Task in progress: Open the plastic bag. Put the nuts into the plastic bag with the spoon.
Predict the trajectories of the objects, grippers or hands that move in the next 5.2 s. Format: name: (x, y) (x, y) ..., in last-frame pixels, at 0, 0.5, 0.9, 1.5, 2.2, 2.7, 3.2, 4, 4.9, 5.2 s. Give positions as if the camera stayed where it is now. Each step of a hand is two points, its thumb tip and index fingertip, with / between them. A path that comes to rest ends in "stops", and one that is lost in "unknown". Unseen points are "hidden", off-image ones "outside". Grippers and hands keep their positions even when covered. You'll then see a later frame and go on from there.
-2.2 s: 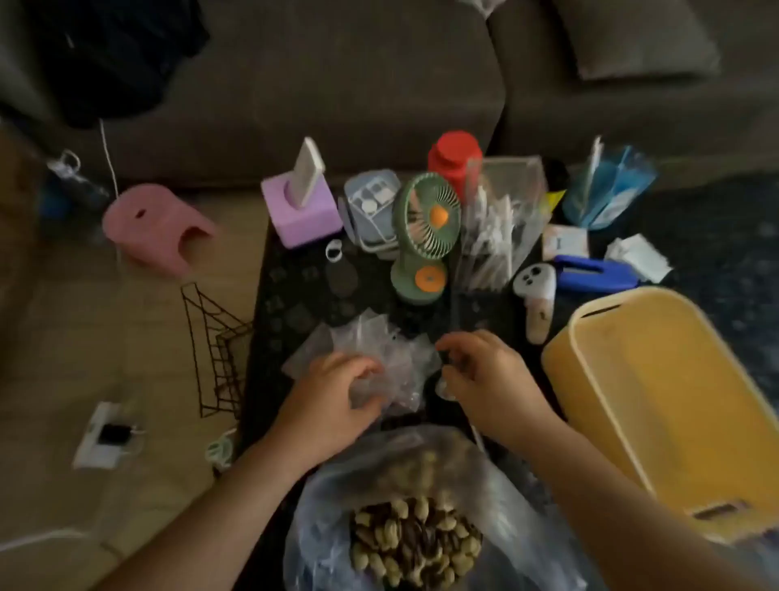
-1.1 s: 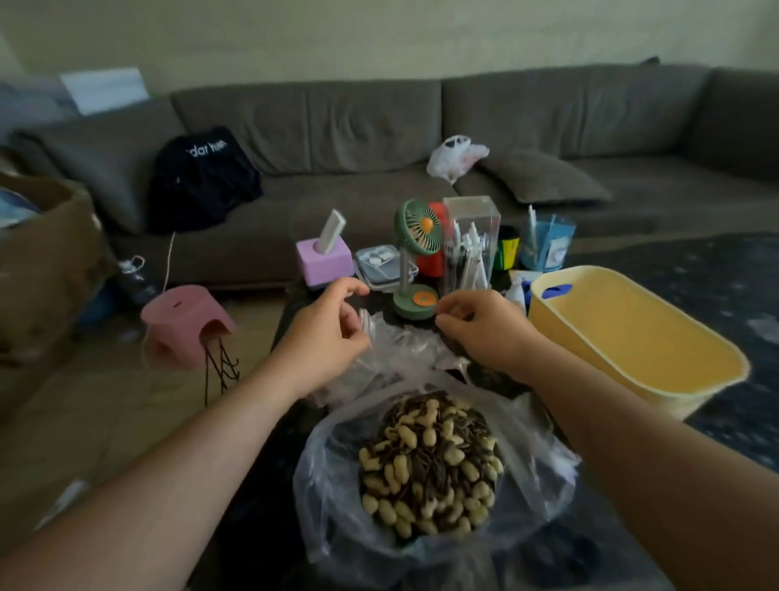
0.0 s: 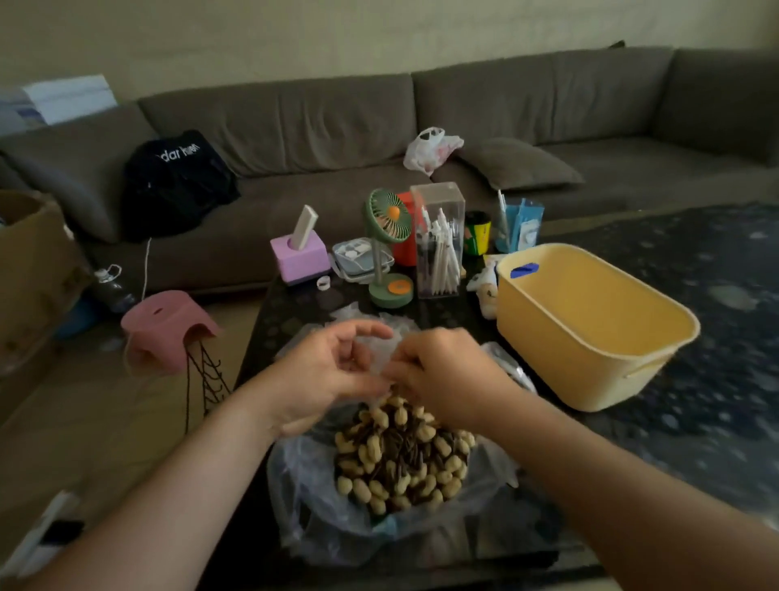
small clear zip bag: (381, 353) (376, 359) (362, 366) (382, 366) (379, 364) (369, 353) (383, 367) (394, 413) (374, 401) (387, 396)
long metal spoon: hidden hidden hidden hidden hidden hidden (441, 362) (565, 209) (439, 352) (448, 348)
left hand: (382, 393)/(392, 341) (378, 379)/(372, 363) (392, 386)/(381, 379) (408, 379)/(391, 361) (419, 389)/(389, 326) (407, 374)/(379, 329) (402, 385)/(389, 337) (399, 440)/(406, 382) (386, 421)/(389, 373) (396, 410)/(399, 363)
right hand: (383, 364)/(399, 381) (380, 356)/(369, 368) (389, 378)/(381, 347) (413, 353)/(405, 332) (375, 346)/(380, 365) (388, 330)/(387, 320) (463, 432)/(460, 429) (578, 199)/(551, 201) (427, 365)/(440, 390) (426, 365)/(431, 390)

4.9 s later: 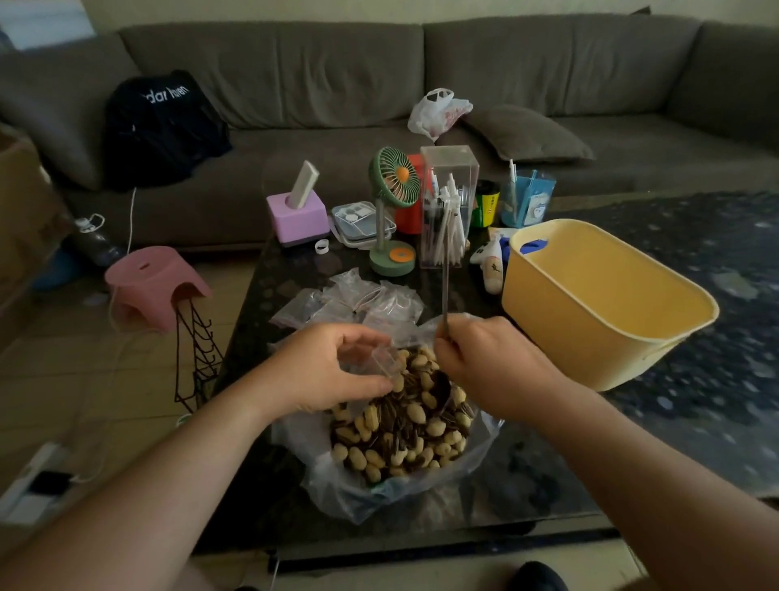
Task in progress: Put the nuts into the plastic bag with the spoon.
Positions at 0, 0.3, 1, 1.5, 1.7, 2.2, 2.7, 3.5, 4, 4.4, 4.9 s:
small clear zip bag: (377, 368) (391, 364) (385, 366) (390, 354) (394, 359) (390, 355) (386, 351) (382, 343) (376, 353) (359, 371) (348, 376)
long metal spoon: (444, 323) (454, 319) (516, 256) (463, 284) (458, 292) (441, 313) (440, 314) (439, 315) (468, 298) (455, 336) (451, 335)
left hand: (389, 389)/(394, 341) (400, 379)/(404, 332) (409, 387)/(404, 327) (419, 370)/(396, 308) (425, 374)/(396, 303) (425, 368)/(385, 297) (423, 362)/(379, 285) (413, 360)/(364, 276) (402, 375)/(393, 302) (387, 397)/(380, 374) (350, 397)/(369, 375)
right hand: (434, 335)/(446, 360) (433, 335)/(436, 360) (481, 280)/(476, 305) (430, 310)/(431, 323) (425, 318)/(427, 336) (418, 324)/(421, 339) (422, 318)/(422, 331) (417, 314)/(411, 310) (443, 311)/(449, 330) (444, 355)/(460, 378) (429, 357)/(432, 378)

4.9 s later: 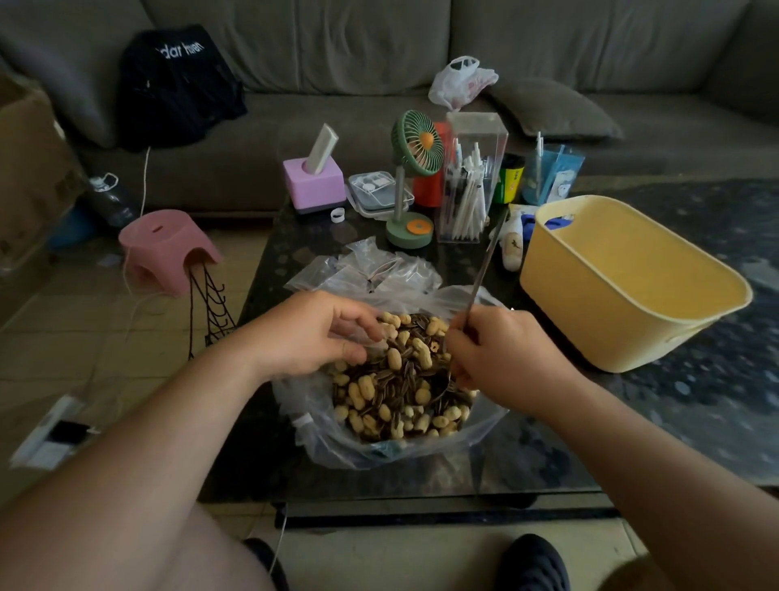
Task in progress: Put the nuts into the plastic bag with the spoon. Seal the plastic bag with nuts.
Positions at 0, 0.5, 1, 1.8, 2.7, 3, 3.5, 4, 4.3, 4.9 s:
small clear zip bag: (365, 341) (366, 342) (380, 325) (401, 322) (383, 319) (375, 306) (368, 331) (384, 310) (389, 336) (410, 326)
long metal spoon: (472, 305) (487, 297) (534, 241) (445, 281) (464, 317) (515, 286) (488, 328) (483, 335) (477, 397) (472, 409)
left hand: (366, 362)/(386, 341) (381, 368)/(380, 355) (406, 348)/(398, 307) (423, 339)/(415, 259) (407, 329)/(388, 238) (401, 311)/(364, 227) (376, 334)/(374, 322) (394, 314)/(383, 312) (386, 312)/(390, 314) (393, 301)/(409, 294)
right hand: (449, 326)/(451, 348) (452, 314)/(450, 333) (493, 255)/(486, 277) (428, 291)/(427, 292) (432, 293)/(418, 278) (469, 269)/(458, 258) (450, 311)/(438, 310) (464, 339)/(439, 306) (470, 367)/(437, 351) (421, 323)/(427, 314)

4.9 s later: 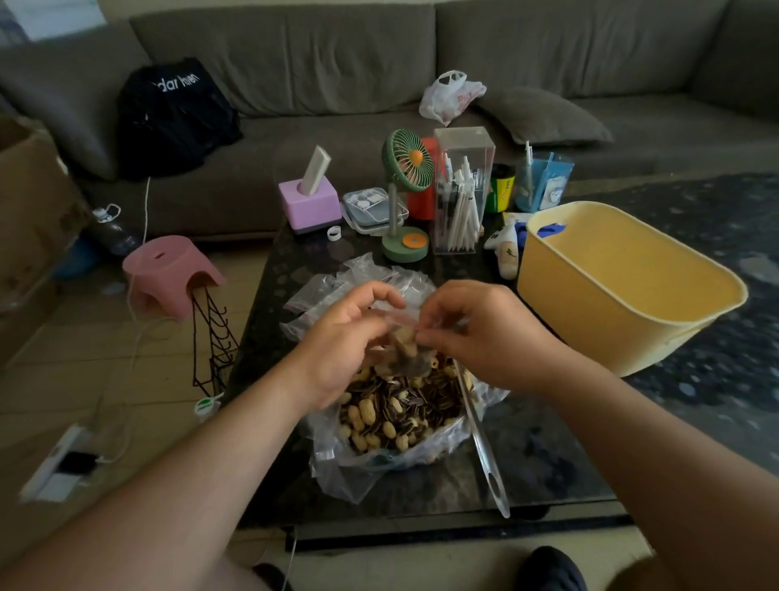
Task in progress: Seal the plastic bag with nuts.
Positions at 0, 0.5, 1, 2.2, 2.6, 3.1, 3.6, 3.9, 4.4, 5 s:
small clear zip bag: (407, 342) (419, 332) (414, 320) (411, 324) (411, 329) (410, 328) (414, 339) (415, 345) (414, 332) (414, 332)
left hand: (389, 318)/(404, 311) (409, 304)/(410, 304) (389, 295)/(399, 295) (386, 298)/(401, 299) (390, 300)/(406, 301) (391, 302)/(399, 296) (401, 311)/(409, 311) (402, 315)/(407, 317) (405, 308)/(408, 312) (401, 308)/(406, 305)
right hand: (418, 339)/(422, 330) (419, 309)/(436, 297) (442, 303)/(438, 310) (426, 306)/(425, 306) (424, 309)/(421, 309) (425, 311)/(421, 309) (416, 318)/(413, 314) (415, 320)/(411, 323) (422, 316)/(420, 314) (422, 317)/(423, 309)

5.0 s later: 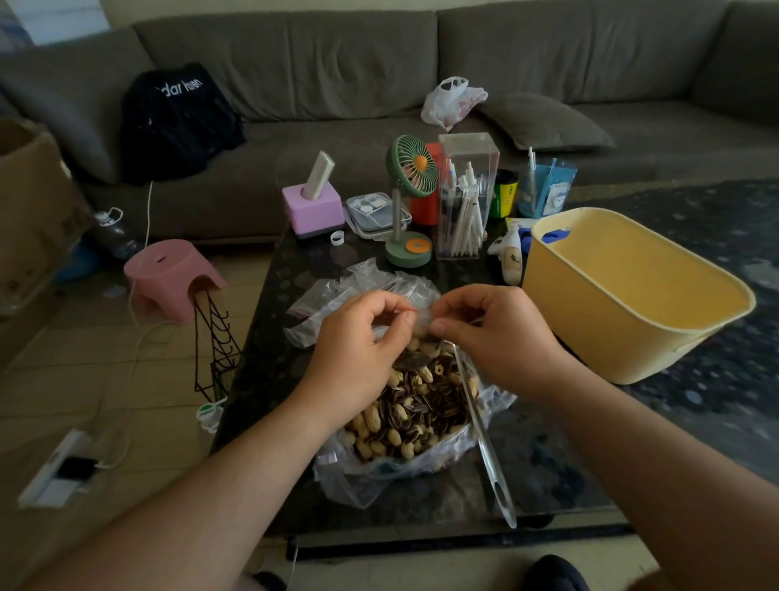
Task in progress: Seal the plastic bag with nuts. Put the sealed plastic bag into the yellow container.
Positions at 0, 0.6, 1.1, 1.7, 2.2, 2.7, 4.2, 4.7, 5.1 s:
small clear zip bag: (420, 339) (420, 342) (424, 341) (425, 347) (427, 351) (429, 348) (517, 299) (684, 249) (662, 324)
yellow plastic container: (633, 292) (633, 292) (633, 292) (633, 292) (633, 292) (633, 292) (633, 292) (621, 299) (611, 273)
left hand: (408, 314)/(412, 312) (411, 318)/(417, 312) (410, 317)/(417, 312) (412, 320)/(419, 321) (415, 326)/(422, 323) (418, 327)/(418, 312) (486, 270)/(493, 266) (584, 227)/(577, 254) (588, 289)/(583, 273)
right hand: (428, 324)/(430, 316) (430, 324)/(432, 314) (446, 317)/(448, 321) (430, 324)/(431, 324) (428, 329)/(426, 328) (436, 323)/(434, 322) (517, 278)/(516, 281) (688, 215)/(688, 208) (640, 290)/(641, 292)

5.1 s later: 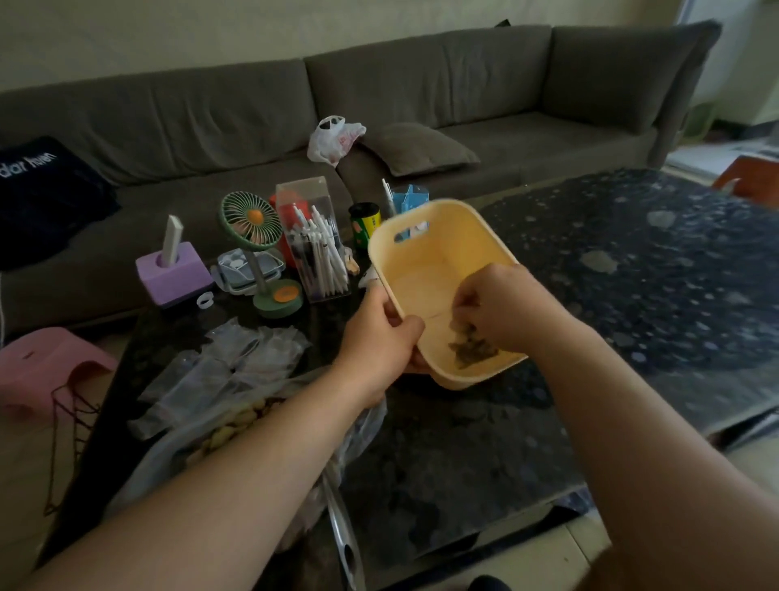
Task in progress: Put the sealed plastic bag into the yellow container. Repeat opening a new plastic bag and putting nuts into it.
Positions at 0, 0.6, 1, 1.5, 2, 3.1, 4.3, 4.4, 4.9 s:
small clear zip bag: (472, 341) (433, 359) hidden hidden hidden hidden hidden hidden hidden
yellow plastic container: (448, 292) (430, 310) (440, 302) (440, 302) (440, 302) (466, 336) (389, 332) stops
small clear zip bag: hidden hidden hidden (160, 382) (186, 376) (223, 383) (132, 343) (152, 350) (178, 374)
small clear zip bag: hidden hidden hidden hidden hidden (226, 454) (226, 454) (226, 445) (223, 342)
left hand: (414, 317)/(407, 303) (391, 306)/(381, 313) (242, 346)/(255, 340) (164, 381)/(174, 376) (205, 395)/(188, 373) (224, 372)/(217, 363) (149, 369)/(146, 360) (161, 372)/(159, 364) (164, 374)/(175, 363)
right hand: (459, 309)/(454, 313) (407, 289)/(397, 282) (310, 358)/(300, 351) (232, 395)/(219, 391) (169, 380)/(185, 389) (421, 337)/(414, 299) (227, 460)/(235, 367) (232, 483)/(216, 394) (227, 366)/(251, 309)

